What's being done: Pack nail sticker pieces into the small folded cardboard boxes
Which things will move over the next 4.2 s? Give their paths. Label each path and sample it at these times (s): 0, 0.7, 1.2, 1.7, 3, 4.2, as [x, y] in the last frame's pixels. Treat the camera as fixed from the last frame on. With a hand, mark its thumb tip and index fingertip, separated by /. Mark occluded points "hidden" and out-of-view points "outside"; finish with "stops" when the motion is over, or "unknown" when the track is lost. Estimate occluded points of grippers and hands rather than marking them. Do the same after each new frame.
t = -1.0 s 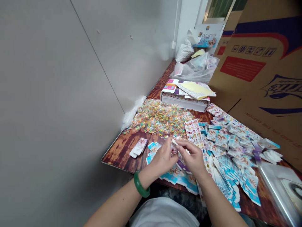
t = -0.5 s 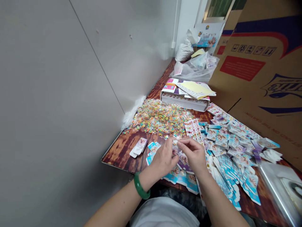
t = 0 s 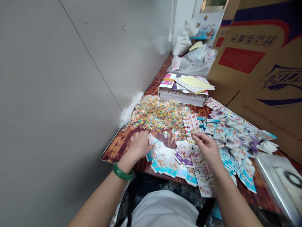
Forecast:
small purple and white box: [162, 146] [147, 149] stops
small purple and white box: [184, 153] [185, 147] [184, 146] [180, 141] [176, 142] hidden
left hand: [152, 144]/[151, 133] [180, 145]/[180, 143] [184, 153]/[184, 137] [181, 142]/[182, 138] [176, 148]/[176, 135] [183, 150]/[181, 141]
right hand: [192, 137]/[189, 135] [193, 138]/[192, 136] [183, 142]/[183, 140] [183, 136]/[186, 132] [178, 137]/[179, 138] [198, 135]/[196, 132]

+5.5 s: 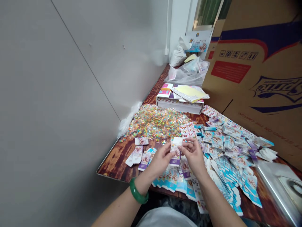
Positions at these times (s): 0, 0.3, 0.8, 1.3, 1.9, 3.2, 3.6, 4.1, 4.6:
small purple and white box: [176, 152] [176, 150] [174, 154] [171, 151] [171, 152] [148, 145] stops
small purple and white box: hidden hidden hidden hidden hidden [177, 153] [177, 149] [175, 146] [179, 153]
left hand: [176, 152]/[177, 143] [177, 152]/[173, 138] [174, 152]/[172, 146] [174, 156]/[174, 143] [173, 157]/[173, 144] [181, 153]/[179, 145] [178, 157]/[176, 137] [177, 151]/[177, 145] [179, 152]/[176, 145]
right hand: [179, 146]/[184, 141] [181, 145]/[181, 140] [177, 149]/[177, 145] [175, 149]/[173, 145] [176, 148]/[172, 148] [181, 148]/[183, 153] [180, 146]/[180, 147] [177, 145]/[181, 141] [181, 147]/[180, 142]

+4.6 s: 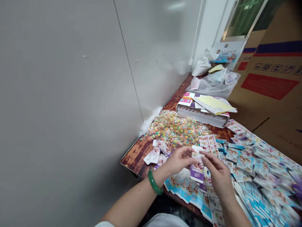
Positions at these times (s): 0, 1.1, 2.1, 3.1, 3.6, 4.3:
small purple and white box: [197, 164] [189, 152] [149, 145] stops
small purple and white box: hidden hidden [197, 166] [189, 166] [191, 151] [187, 138]
left hand: [200, 161]/[196, 154] [188, 158]/[190, 141] [199, 169]/[192, 160] [192, 170]/[188, 156] [190, 159]/[193, 144] [188, 141]/[187, 133]
right hand: [202, 158]/[201, 152] [191, 145]/[192, 147] [204, 166]/[202, 167] [196, 165]/[197, 170] [193, 151]/[192, 151] [191, 138]/[193, 135]

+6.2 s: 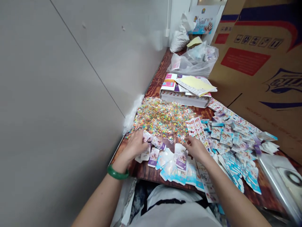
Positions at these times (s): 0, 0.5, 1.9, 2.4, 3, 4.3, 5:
small purple and white box: [180, 156] [180, 153] [180, 141] [177, 141] [176, 137] [146, 132] [146, 132]
small purple and white box: hidden hidden [182, 160] [182, 160] [182, 160] [179, 155] [183, 147]
left hand: [147, 142]/[147, 134] [173, 149]/[168, 138] [178, 140]/[175, 129] [180, 148]/[176, 131] [174, 144]/[174, 129] [183, 159]/[175, 148] [186, 155]/[178, 136]
right hand: [183, 143]/[183, 140] [184, 148]/[183, 144] [184, 138]/[183, 133] [179, 138]/[180, 137] [179, 133]/[177, 133] [183, 146]/[181, 142] [184, 138]/[185, 142]

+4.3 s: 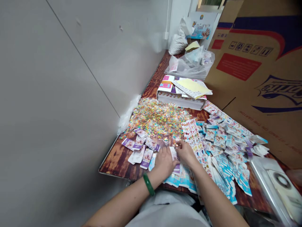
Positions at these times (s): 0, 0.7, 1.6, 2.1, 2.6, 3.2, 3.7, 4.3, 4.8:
small purple and white box: [174, 156] [178, 149] [173, 137] [171, 145] [167, 141] [169, 140] [141, 136] [127, 138] [127, 138]
small purple and white box: hidden hidden [174, 163] [174, 163] [174, 163] [174, 163] [174, 163] [174, 155] [173, 149]
left hand: [178, 161]/[170, 149] [180, 157]/[173, 137] [172, 138]/[173, 131] [170, 142]/[171, 136] [169, 145]/[168, 132] [167, 147]/[167, 132] [142, 141]/[141, 131] [179, 161]/[170, 146] [174, 155]/[170, 142]
right hand: [178, 148]/[175, 144] [179, 140]/[180, 144] [177, 134]/[179, 129] [174, 140]/[177, 139] [171, 139]/[170, 134] [172, 135]/[170, 136] [176, 145]/[175, 144] [177, 150]/[176, 145] [176, 146]/[174, 145]

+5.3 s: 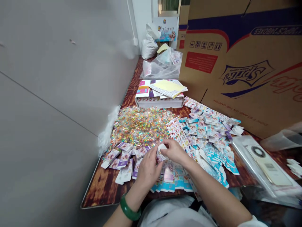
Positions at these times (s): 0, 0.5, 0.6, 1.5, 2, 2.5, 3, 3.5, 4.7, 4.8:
small purple and white box: [161, 154] [153, 151] [151, 151] [143, 155] [141, 156] [139, 155] [133, 158] stops
small purple and white box: [169, 173] [169, 173] [169, 173] [169, 173] [169, 173] [169, 173] [163, 159] [159, 153] [153, 157] [153, 152]
left hand: [160, 160]/[158, 145] [157, 150]/[154, 139] [156, 150]/[152, 138] [155, 154]/[152, 143] [153, 154]/[150, 141] [151, 156]/[145, 146] [168, 165]/[159, 149] [161, 160]/[157, 143] [157, 157]/[154, 143] [159, 158]/[153, 142]
right hand: [162, 150]/[160, 151] [158, 145]/[161, 139] [159, 145]/[160, 140] [152, 147]/[153, 145] [152, 149]/[148, 147] [169, 154]/[167, 154] [165, 153]/[163, 150] [160, 149]/[161, 152] [156, 151]/[156, 150] [156, 149]/[155, 143]

